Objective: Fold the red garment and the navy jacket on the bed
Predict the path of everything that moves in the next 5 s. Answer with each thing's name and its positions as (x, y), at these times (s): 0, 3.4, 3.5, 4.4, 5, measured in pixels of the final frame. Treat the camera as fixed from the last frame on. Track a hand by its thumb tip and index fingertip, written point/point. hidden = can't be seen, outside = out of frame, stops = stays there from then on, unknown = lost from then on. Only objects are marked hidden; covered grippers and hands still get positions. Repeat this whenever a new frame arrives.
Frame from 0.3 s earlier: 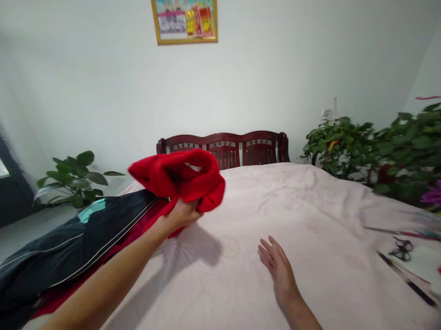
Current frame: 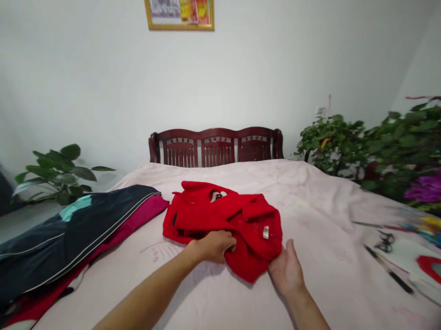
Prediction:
red buttoned garment: (224, 225) (224, 241) (224, 241) (230, 234) (233, 237)
right hand: (288, 235)/(268, 227) (300, 236)/(301, 242) (299, 234)/(298, 237) (275, 217)/(272, 221) (248, 227)/(248, 216)

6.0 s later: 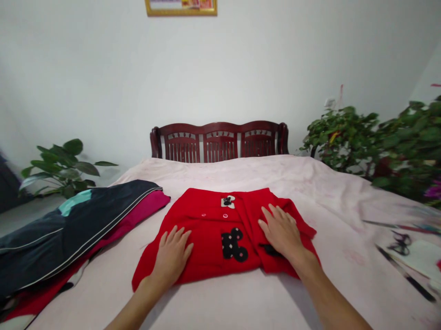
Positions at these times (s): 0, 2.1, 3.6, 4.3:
right hand: (263, 222)/(264, 210) (261, 231)/(260, 223) stops

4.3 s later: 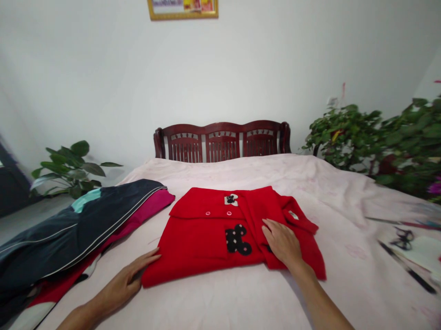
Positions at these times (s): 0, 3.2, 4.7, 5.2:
red buttoned garment: (230, 233) (201, 219) (289, 202) (295, 202)
left hand: (143, 279)/(161, 256) (178, 220)/(177, 221) (208, 252)/(209, 237) (206, 251)/(208, 238)
right hand: (265, 226)/(264, 220) (225, 203)/(224, 207) (311, 205)/(306, 206) unknown

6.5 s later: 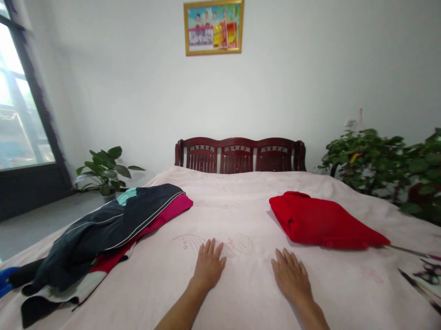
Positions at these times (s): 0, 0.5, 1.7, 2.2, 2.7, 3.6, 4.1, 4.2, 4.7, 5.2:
navy jacket with mint panels: (114, 223) (114, 223) (114, 223) (120, 215) (175, 216) (206, 241) (206, 242) (205, 242) (213, 242) (216, 238)
left hand: (225, 257)/(222, 244) (221, 268)/(219, 251) (155, 248)/(160, 232) (110, 226)/(109, 223) (189, 192)/(193, 188) (187, 254)/(190, 242) (187, 254)/(190, 242) (187, 254)/(190, 242) (190, 257)/(193, 247) (189, 257)/(193, 247)
right hand: (276, 263)/(278, 251) (277, 262)/(279, 252) (279, 261)/(279, 253) (279, 261)/(279, 253) (280, 260)/(279, 252) (274, 256)/(274, 251) (259, 253)/(263, 247) (259, 253)/(260, 252) (282, 249)/(283, 247) (295, 240)/(285, 223)

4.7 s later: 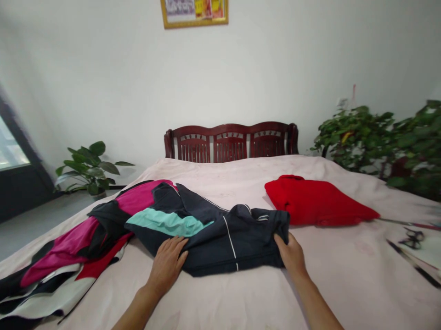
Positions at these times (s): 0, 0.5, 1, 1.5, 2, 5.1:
red buttoned garment: (316, 202) (316, 200) (316, 198) (318, 195) (304, 191) (304, 191)
navy jacket with mint panels: (209, 234) (211, 231) (211, 231) (211, 231) (211, 231) (220, 191)
left hand: (186, 250)/(189, 239) (185, 251)/(189, 240) (185, 252)/(188, 240) (183, 252)/(188, 240) (183, 251)/(190, 240) (164, 162)/(159, 157)
right hand: (279, 232)/(280, 230) (291, 223)/(281, 207) (291, 221)/(282, 213) (300, 213)/(293, 213) (278, 212)/(273, 208) (272, 163)/(280, 159)

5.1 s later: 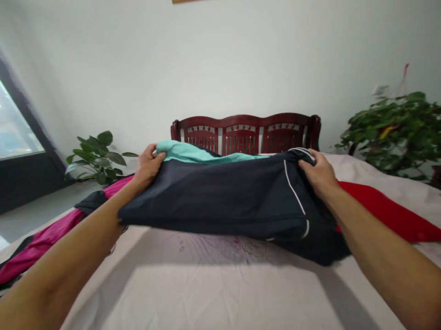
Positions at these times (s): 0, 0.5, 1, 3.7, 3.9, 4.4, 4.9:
navy jacket with mint panels: (231, 195) (243, 213) (235, 231) (231, 255) (229, 251) (224, 230) (223, 242)
left hand: (162, 156)/(159, 150) (184, 223)/(192, 216) (169, 201)/(172, 206) (190, 207)/(188, 207) (176, 202)/(176, 204) (167, 166)/(161, 164) (149, 221)/(150, 225)
right hand: (301, 163)/(309, 158) (286, 248)/(268, 229) (286, 260)/(276, 263) (254, 223)/(259, 227) (267, 212)/(265, 212) (288, 142)/(294, 134) (303, 240)/(298, 231)

